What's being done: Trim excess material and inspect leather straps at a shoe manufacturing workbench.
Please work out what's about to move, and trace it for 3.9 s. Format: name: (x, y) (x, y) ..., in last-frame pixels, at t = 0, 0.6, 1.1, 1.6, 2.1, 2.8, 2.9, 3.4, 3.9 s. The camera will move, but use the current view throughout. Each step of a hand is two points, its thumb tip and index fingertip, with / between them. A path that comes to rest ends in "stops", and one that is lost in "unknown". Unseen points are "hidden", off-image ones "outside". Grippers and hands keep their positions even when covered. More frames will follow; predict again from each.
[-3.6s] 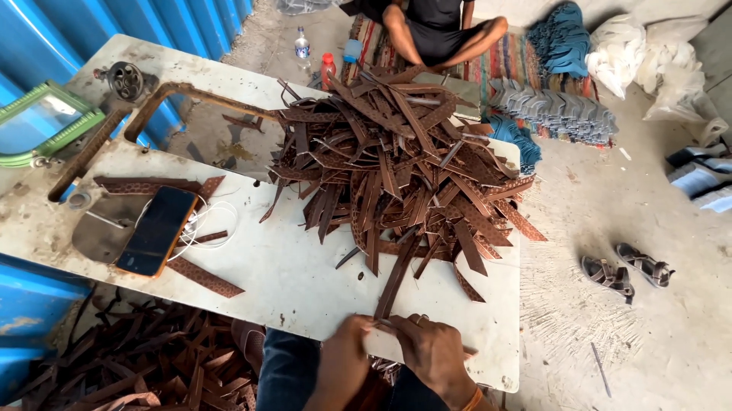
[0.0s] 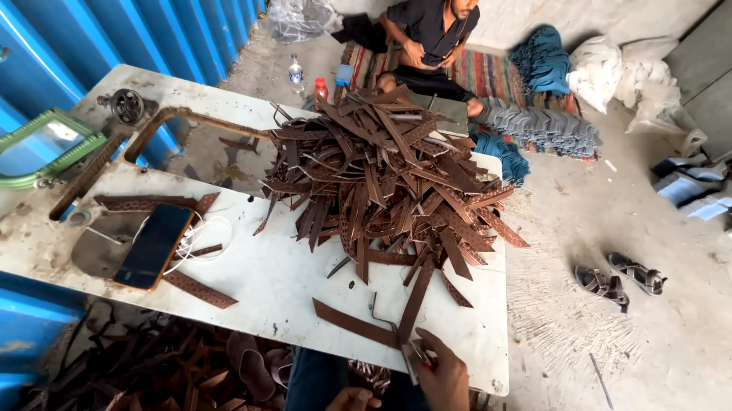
small metal thread snips with red handle: (421, 353) (422, 354) (422, 356) (414, 323) (407, 340) (397, 335) stops
brown V-shaped leather sandal strap: (406, 325) (391, 327) hidden hidden hidden hidden hidden hidden hidden
right hand: (410, 349)/(420, 331) (425, 391)/(413, 369) (425, 359)/(423, 337) (404, 326)/(409, 322) (404, 338)/(409, 329) (405, 339)/(405, 327) stops

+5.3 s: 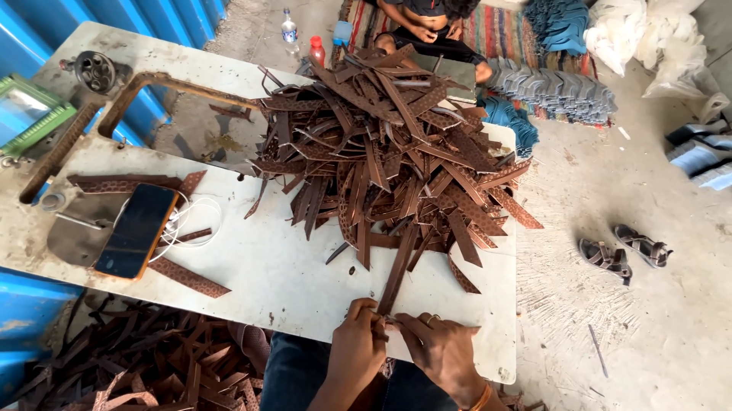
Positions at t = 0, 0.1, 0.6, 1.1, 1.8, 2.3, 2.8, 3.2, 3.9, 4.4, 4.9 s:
small metal thread snips with red handle: (395, 322) (394, 323) (397, 325) (398, 323) (396, 324) (409, 327) (397, 327) (390, 326) (385, 326) (394, 330) (391, 331)

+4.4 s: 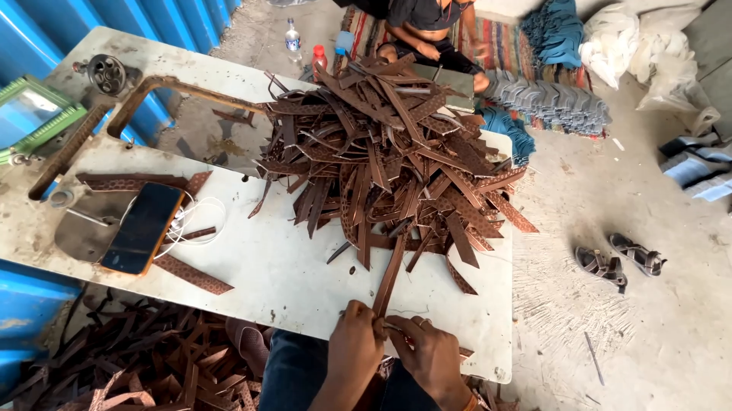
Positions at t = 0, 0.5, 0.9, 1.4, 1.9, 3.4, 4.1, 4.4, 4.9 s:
small metal thread snips with red handle: (392, 329) (390, 329) (382, 325) (383, 324) (386, 328) (393, 332) (391, 334) (387, 333) (376, 328)
left hand: (379, 324)/(371, 324) (367, 328)/(362, 325) (368, 329)/(364, 325) (374, 337)/(369, 328) (367, 331)/(361, 322) (368, 334)/(361, 326) (365, 343)/(356, 334) stops

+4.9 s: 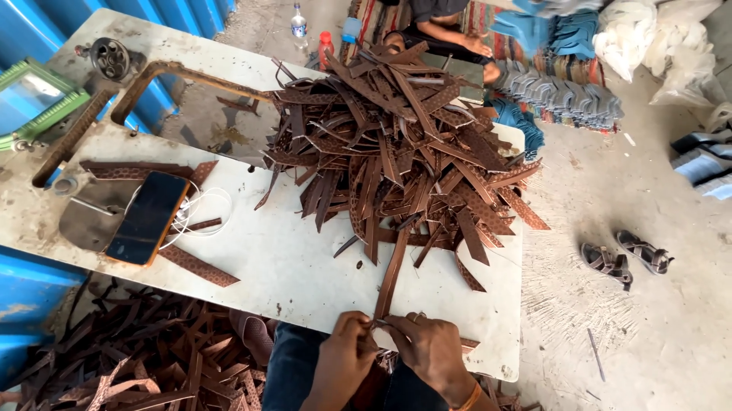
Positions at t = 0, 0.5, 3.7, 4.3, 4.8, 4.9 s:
small metal thread snips with red handle: (383, 324) (388, 329) (461, 348) (429, 302) (414, 321) (408, 329)
brown V-shaped leather sandal strap: hidden hidden (376, 309) (391, 292) stops
left hand: (372, 340)/(366, 327) (371, 337)/(363, 326) (370, 371)/(361, 344) (391, 320)/(385, 310) (386, 317)/(386, 314) (385, 313)/(386, 312)
right hand: (390, 329)/(388, 322) (390, 334)/(390, 325) (457, 340)/(459, 335) (436, 307)/(430, 286) (403, 324)/(401, 314) (407, 328)/(408, 311)

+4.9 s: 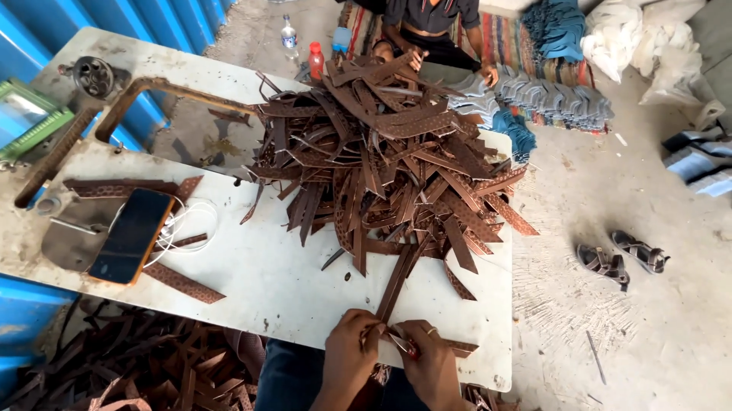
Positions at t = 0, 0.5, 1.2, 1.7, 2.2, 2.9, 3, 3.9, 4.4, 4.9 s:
small metal thread snips with red handle: (401, 342) (397, 335) (402, 336) (394, 331) (398, 336) (395, 333) (393, 332) (388, 331) (395, 334) (384, 331)
left hand: (378, 328)/(378, 326) (379, 326)/(380, 326) (379, 325)/(377, 327) (380, 337)/(379, 330) (376, 330)/(375, 325) (374, 327)/(373, 321) (376, 330)/(374, 324) (368, 325)/(375, 325) (369, 330)/(366, 329) (362, 331)/(363, 329)

